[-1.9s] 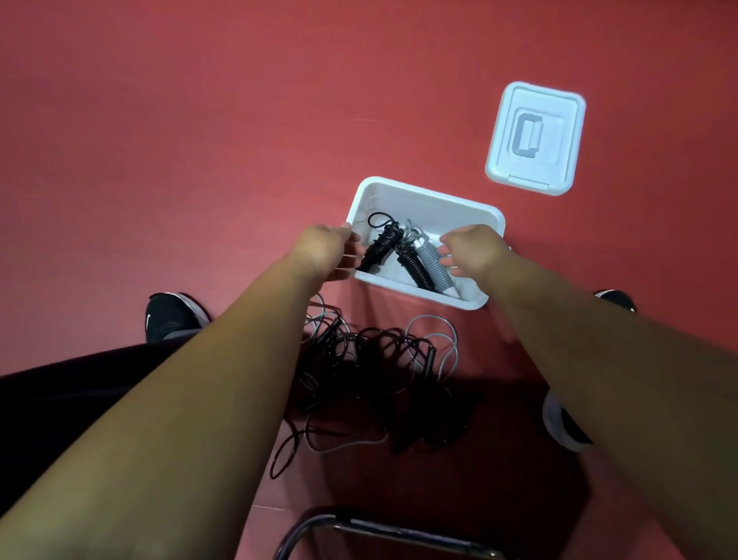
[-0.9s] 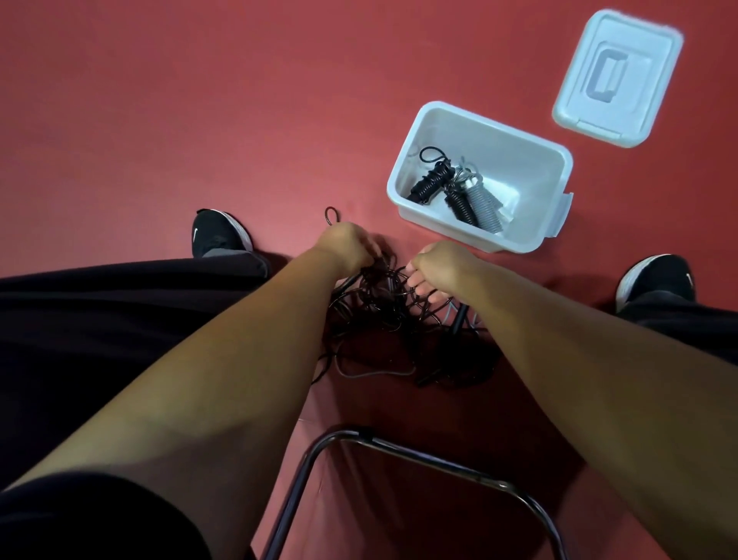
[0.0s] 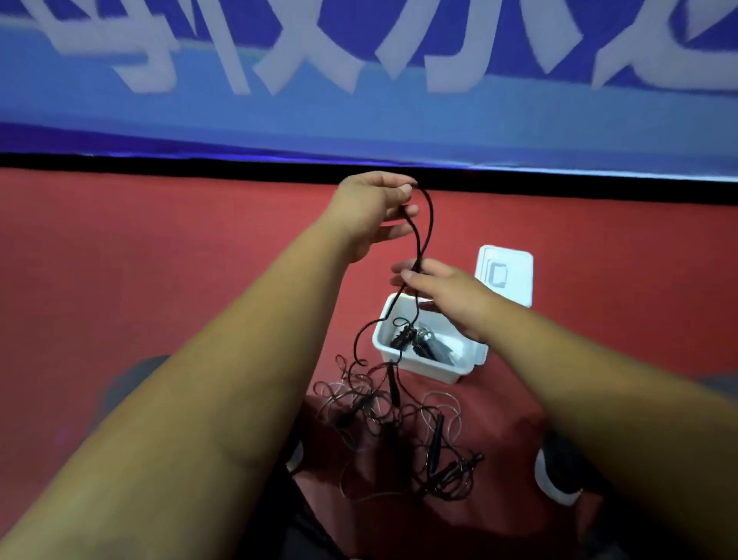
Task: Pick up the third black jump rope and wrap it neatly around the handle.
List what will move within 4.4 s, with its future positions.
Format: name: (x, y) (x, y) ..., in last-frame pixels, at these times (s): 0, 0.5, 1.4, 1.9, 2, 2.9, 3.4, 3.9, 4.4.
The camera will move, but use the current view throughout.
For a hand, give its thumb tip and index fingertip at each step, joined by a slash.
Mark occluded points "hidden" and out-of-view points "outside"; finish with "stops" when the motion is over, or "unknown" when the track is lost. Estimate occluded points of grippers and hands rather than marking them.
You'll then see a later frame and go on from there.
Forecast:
black jump rope: (404, 306) (450, 254) (463, 290) (439, 282) (437, 277) (451, 297) (443, 280) (444, 274) (448, 266)
left hand: (407, 196)/(412, 188) (415, 100)/(418, 112) (450, 208)/(456, 211) (387, 234)/(407, 232) (397, 248)/(418, 241) (444, 237)/(444, 237) (442, 229)/(437, 230) (432, 235)/(426, 228) (425, 215)/(417, 211)
right hand: (404, 273)/(394, 269) (470, 109)/(454, 126) (479, 278)/(456, 274) (440, 255)/(436, 263) (448, 237)/(444, 242) (472, 268)/(455, 270) (453, 249)/(447, 255) (460, 244)/(461, 242) (466, 259)/(471, 257)

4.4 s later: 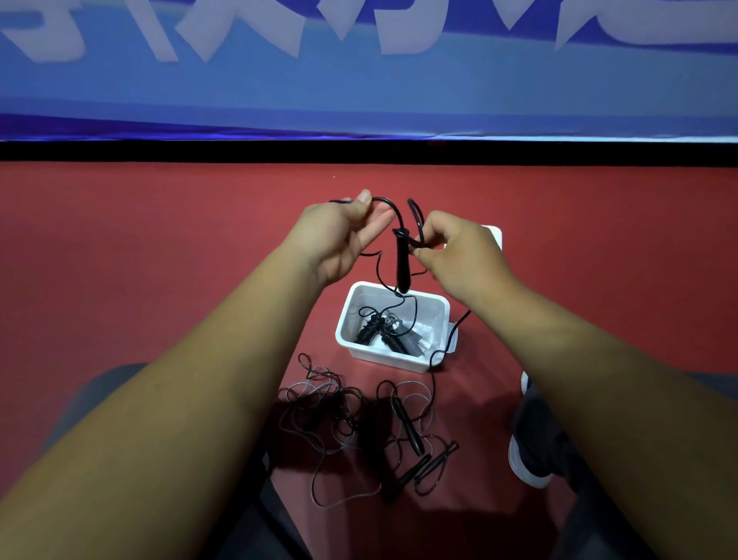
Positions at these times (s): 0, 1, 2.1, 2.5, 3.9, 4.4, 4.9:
black jump rope: (402, 263) (396, 300) (394, 293) (397, 289) (405, 294) (414, 296) (393, 300)
left hand: (372, 205)/(364, 199) (387, 288)/(394, 280) (396, 220)/(397, 213) (381, 230)/(393, 235) (377, 213)/(391, 230) (408, 295)/(418, 295) (406, 235)/(411, 235)
right hand: (422, 253)/(428, 251) (440, 216)/(422, 232) (404, 310)/(391, 298) (420, 235)/(411, 240) (422, 242)/(414, 249) (461, 209)/(455, 206) (411, 301)/(399, 292)

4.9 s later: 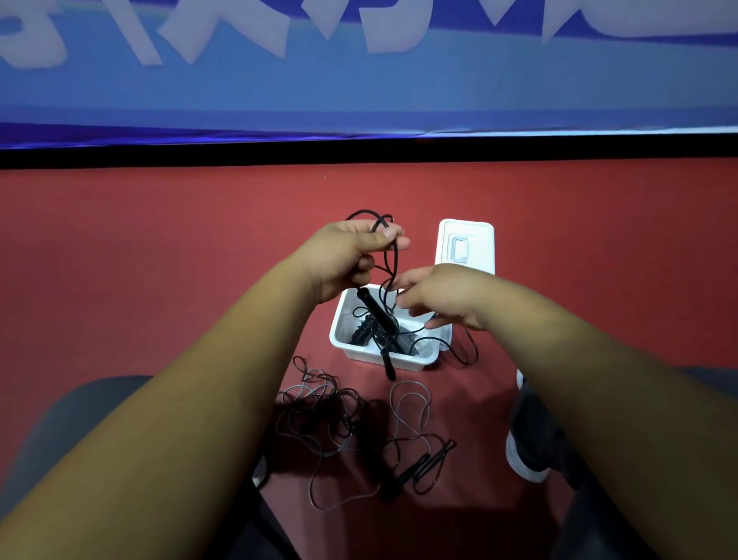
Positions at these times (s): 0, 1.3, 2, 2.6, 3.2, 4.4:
black jump rope: (383, 300) (389, 304) (391, 288) (379, 284) (359, 287) (403, 265)
left hand: (394, 234)/(400, 235) (385, 238)/(402, 230) (359, 226)/(364, 224) (350, 227)/(350, 221) (337, 224)/(340, 218) (372, 250)/(379, 252)
right hand: (401, 301)/(390, 292) (429, 284)/(404, 276) (389, 244)/(383, 263) (369, 294)/(372, 280) (354, 295)/(345, 279) (392, 280)/(384, 278)

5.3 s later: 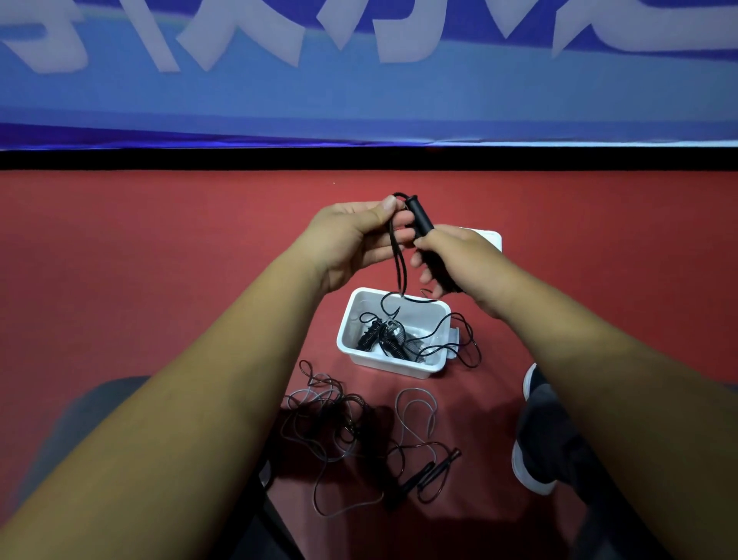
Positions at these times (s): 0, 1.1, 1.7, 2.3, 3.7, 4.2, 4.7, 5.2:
black jump rope: (424, 240) (412, 237) (457, 193) (477, 189) (395, 320) (420, 278) (425, 245) (430, 237)
left hand: (397, 205)/(405, 210) (401, 210)/(391, 209) (415, 255)/(429, 270) (400, 290)/(408, 292) (400, 271)/(412, 267) (396, 251)/(408, 266) (396, 250)/(371, 265) (380, 264)/(382, 255)
right hand: (416, 244)/(409, 252) (388, 251)/(392, 245) (433, 188)/(425, 182) (453, 180)/(453, 186) (403, 355)/(397, 348) (404, 300)/(403, 294) (430, 204)/(407, 243) (417, 224)/(421, 239)

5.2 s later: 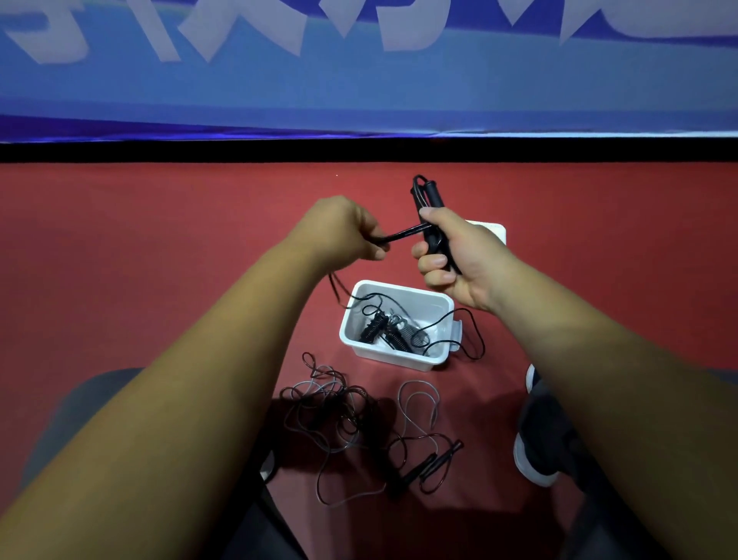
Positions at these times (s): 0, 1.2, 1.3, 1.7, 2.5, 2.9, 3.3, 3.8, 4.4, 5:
black jump rope: (434, 227) (434, 221) (442, 221) (438, 226) (408, 252) (402, 295) (406, 291) (426, 246) (444, 235) (453, 227)
left hand: (383, 255)/(385, 246) (404, 199)/(401, 237) (407, 236)/(403, 266) (382, 270)/(401, 274) (385, 270)/(388, 283) (394, 251)/(398, 245) (386, 243)/(402, 228) (373, 269)/(381, 247) (397, 224)/(398, 240) (392, 221)/(393, 256)
right hand: (420, 215)/(424, 229) (420, 229)/(426, 231) (429, 229)/(434, 233) (429, 229)/(427, 236) (405, 273)/(401, 284) (404, 318)/(385, 325) (407, 311)/(405, 307) (408, 261)/(415, 257) (439, 208)/(425, 243) (445, 221)/(434, 233)

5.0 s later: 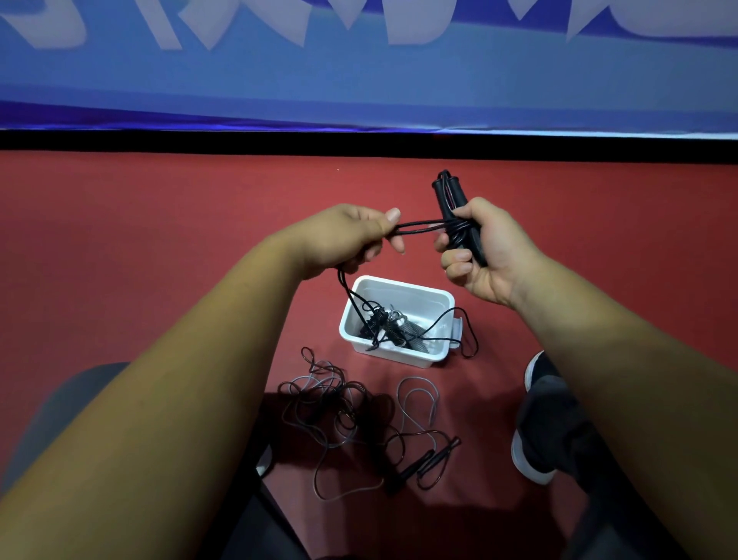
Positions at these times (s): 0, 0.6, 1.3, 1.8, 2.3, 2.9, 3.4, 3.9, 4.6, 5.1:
black jump rope: (459, 222) (459, 212) (442, 223) (466, 209) (430, 239) (412, 299) (410, 299) (409, 276) (407, 268) (413, 273)
left hand: (398, 214)/(398, 251) (389, 233)/(400, 244) (382, 255)/(393, 261) (384, 253)/(391, 264) (386, 252)/(388, 263) (399, 259)/(409, 255) (396, 263)/(408, 256) (388, 239)/(389, 241) (381, 227)/(381, 228) (379, 243)/(397, 245)
right hand: (451, 216)/(440, 228) (448, 189)/(444, 225) (432, 215)/(422, 239) (458, 201)/(456, 218) (425, 238)/(400, 268) (410, 314)/(408, 322) (404, 320)/(403, 326) (395, 274)/(385, 291) (401, 254)/(381, 280) (412, 267)/(405, 285)

